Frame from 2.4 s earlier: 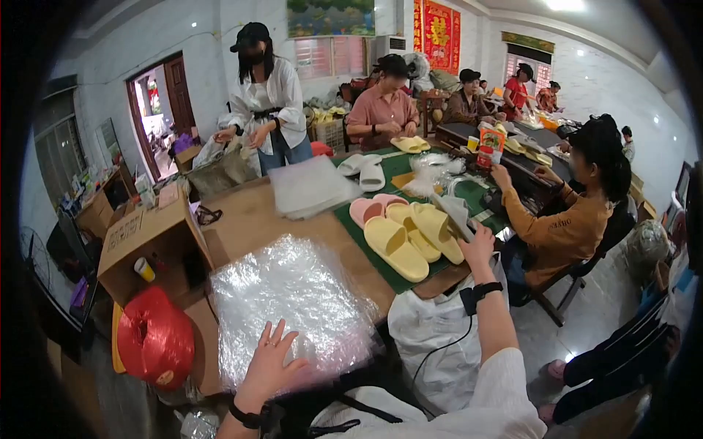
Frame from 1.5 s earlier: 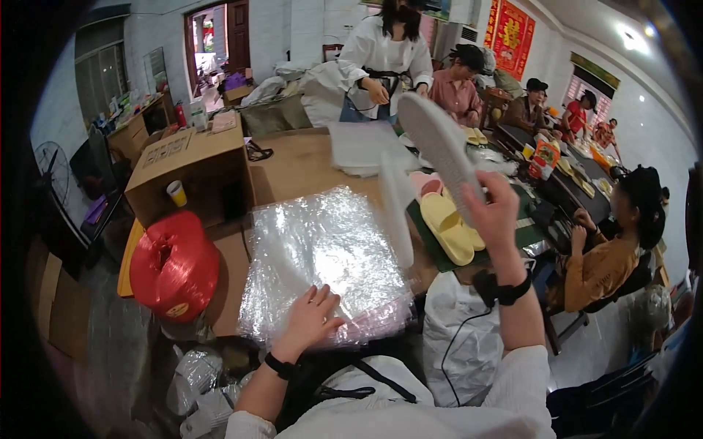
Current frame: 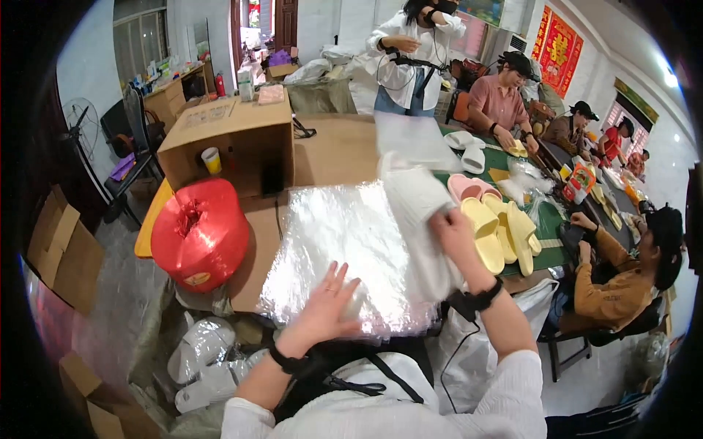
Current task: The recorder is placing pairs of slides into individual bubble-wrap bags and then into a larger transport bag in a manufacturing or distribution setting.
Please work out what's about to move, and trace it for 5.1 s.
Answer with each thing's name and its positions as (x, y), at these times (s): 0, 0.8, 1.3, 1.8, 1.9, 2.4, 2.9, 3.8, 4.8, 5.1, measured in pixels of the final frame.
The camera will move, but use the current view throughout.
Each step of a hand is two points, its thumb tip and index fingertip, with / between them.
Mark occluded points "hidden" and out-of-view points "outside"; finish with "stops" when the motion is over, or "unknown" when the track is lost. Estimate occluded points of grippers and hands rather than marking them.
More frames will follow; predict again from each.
pair of light gray slides: (423, 225) (427, 330) (415, 322) (371, 253) (364, 237) (356, 253) (356, 253) (356, 253) (369, 236) (367, 247)
clear plastic bag: (343, 255) (343, 253) (355, 248) (354, 255) (359, 255) (356, 259) (357, 263) (362, 274) (370, 247) (368, 254)
left hand: (357, 323)/(358, 281) (361, 288)/(362, 285) (380, 308)/(398, 294) (407, 338)/(429, 329) (402, 344)/(424, 337) (292, 297)/(293, 295) (305, 326)/(302, 330) (337, 348)/(312, 338) (301, 271)/(308, 269) (314, 302)/(318, 294)
right hand: (434, 217)/(439, 223) (449, 344)/(452, 323) (420, 333)/(427, 322) (376, 270)/(386, 266) (367, 250)/(377, 249) (374, 359)/(369, 341) (415, 299)/(421, 307) (436, 306)/(435, 312) (448, 256)/(443, 260) (439, 271)/(436, 271)

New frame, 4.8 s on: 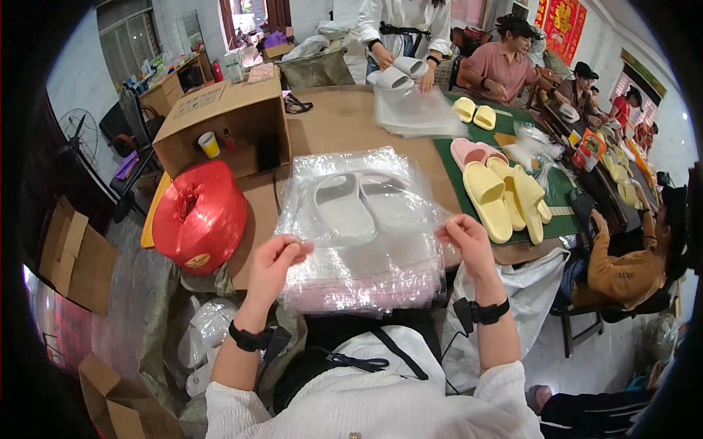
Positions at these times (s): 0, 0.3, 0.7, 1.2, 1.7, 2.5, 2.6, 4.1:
pair of light gray slides: (365, 206) (364, 218) (367, 217) (377, 197) (271, 270) hidden hidden hidden
clear plastic bag: (365, 217) (364, 225) (365, 223) (375, 203) (272, 273) hidden hidden hidden
pair of black slides: (582, 211) (582, 211) hidden hidden hidden hidden hidden (456, 142)
left hand: (295, 246)/(303, 243) (313, 277)/(317, 269) (320, 250)/(314, 253) (356, 246)/(357, 250) (257, 337)/(262, 315) (194, 289)/(193, 286) (210, 276)/(209, 272) (364, 286)/(368, 260)
right hand: (448, 224)/(444, 228) (441, 240)/(438, 240) (425, 238)/(422, 233) (428, 252)/(440, 236) (348, 343)/(341, 320) (396, 308)/(400, 304) (397, 306)/(401, 302) (506, 160)/(513, 150)

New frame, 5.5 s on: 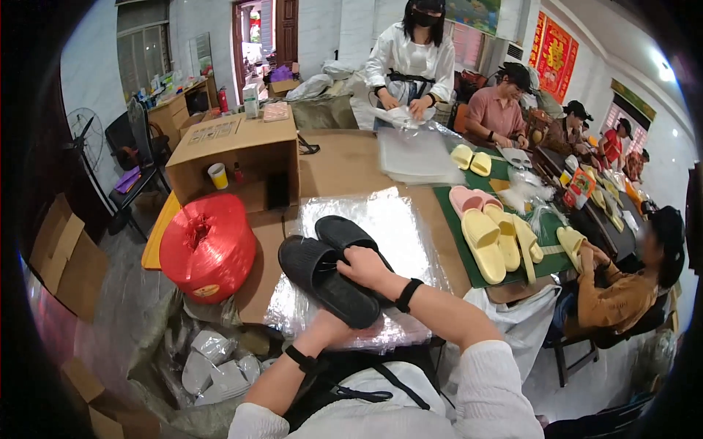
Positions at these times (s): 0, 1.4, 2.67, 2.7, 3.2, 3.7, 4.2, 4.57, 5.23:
pair of black slides: (335, 269) (494, 324) (411, 330) (409, 324) (364, 247) (359, 266) (359, 266) (370, 251) (366, 263)
clear plastic bag: (357, 269) (362, 267) (368, 268) (369, 269) (371, 262) (362, 273) (360, 272) (369, 260) (364, 267)
left hand: (370, 330)/(368, 310) (374, 337)/(376, 305) (407, 331)/(427, 314) (410, 333)/(431, 316) (383, 338)/(406, 329) (295, 296)/(297, 296) (306, 315)/(305, 318) (301, 281)/(303, 282) (335, 287)/(322, 295)
right hand: (336, 265)/(348, 262) (494, 328)/(497, 314) (415, 330)/(429, 330) (411, 326)/(423, 325) (360, 245)/(372, 249) (436, 337)/(432, 340) (427, 290)/(427, 297) (447, 251)/(440, 259) (399, 283)/(414, 281)

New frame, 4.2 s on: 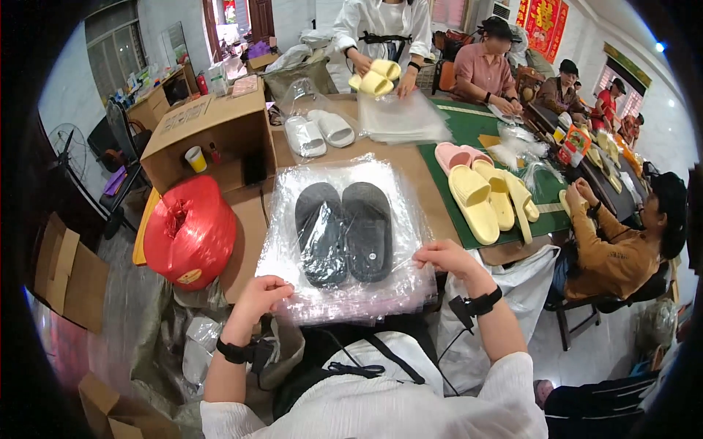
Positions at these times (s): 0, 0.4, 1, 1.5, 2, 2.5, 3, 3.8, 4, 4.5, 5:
pair of black slides: (344, 234) (350, 216) (349, 230) (349, 194) (188, 371) (168, 327) (180, 344) stops
clear plastic bag: (344, 239) (349, 226) (347, 234) (348, 190) (193, 369) (168, 325) (183, 344) stops
pair of yellow ribbed slides: (568, 202) (568, 202) (568, 202) hidden hidden hidden hidden (530, 195) (533, 196) (527, 194) (536, 160)
left hand: (291, 290)/(291, 292) (279, 255)/(281, 256) (318, 257)/(305, 267) (327, 270)/(338, 255) (199, 415)/(189, 397) (164, 342)/(168, 338) (156, 346)/(165, 373) (138, 362)/(119, 357) (237, 345)/(225, 308) (349, 292)/(348, 264) (352, 291)/(351, 265)
right hand: (416, 255)/(417, 262) (434, 212)/(427, 220) (385, 249)/(401, 245) (377, 266)/(396, 270) (373, 289)/(375, 279) (393, 290)/(398, 290) (357, 319)/(357, 319) (526, 223)/(536, 218) (531, 222)/(551, 217) (525, 213)/(532, 210) (540, 168)/(548, 164)

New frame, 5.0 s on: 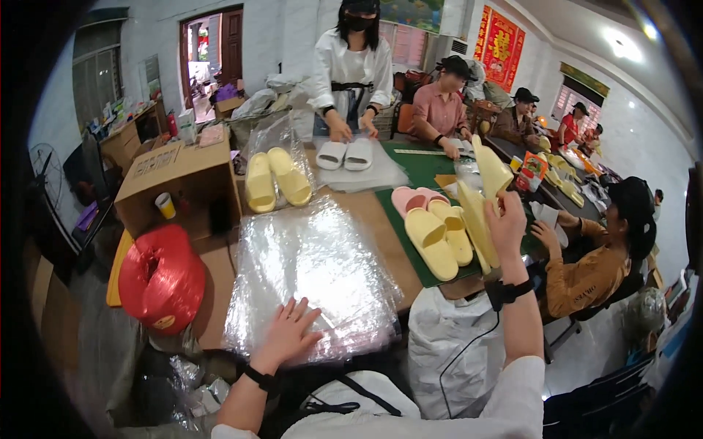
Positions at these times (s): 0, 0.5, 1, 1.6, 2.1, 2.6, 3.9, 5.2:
pair of yellow ribbed slides: (484, 198) (315, 240) (317, 268) (301, 275) (383, 238) (451, 309) (408, 338) (303, 259)
left hand: (320, 335)/(317, 311) (325, 334)/(321, 308) (324, 335)/(317, 313) (324, 337)/(316, 318) (321, 338)/(314, 319) (335, 337)/(331, 323) (321, 329)/(322, 316) (311, 334)/(327, 320)
right hand: (490, 203)/(499, 198) (302, 268)/(307, 253) (349, 260)/(353, 248) (305, 276)/(315, 266) (394, 232)/(395, 234) (455, 310)/(453, 300) (426, 346)/(425, 331) (301, 258)/(309, 259)

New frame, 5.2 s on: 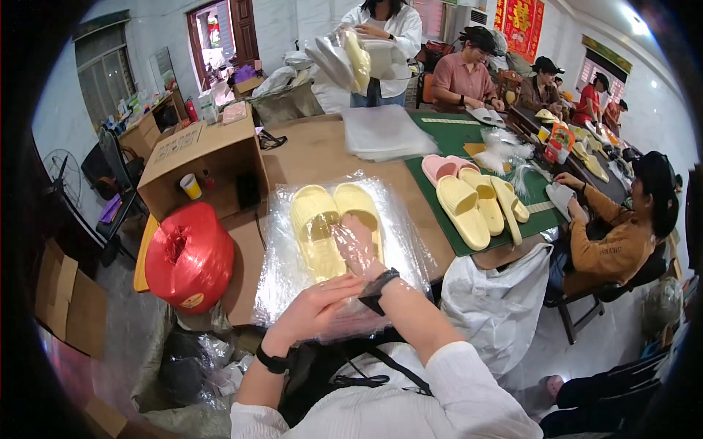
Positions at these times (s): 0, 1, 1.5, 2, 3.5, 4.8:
pair of yellow ribbed slides: (335, 228) (340, 246) (339, 246) (337, 240) (355, 229) (189, 394)
clear plastic bag: (343, 250) (339, 258) (338, 252) (338, 250) (350, 225) (189, 392)
left hand: (344, 304)/(361, 289) (297, 323)/(299, 319) (294, 285)/(289, 302) (330, 296)/(320, 269) (344, 286)/(349, 269) (198, 408)/(200, 405)
right hand: (333, 227)/(341, 228) (424, 295)/(422, 290) (410, 259)/(411, 255) (347, 304)/(340, 277) (384, 274)/(402, 259) (385, 286)/(389, 286)

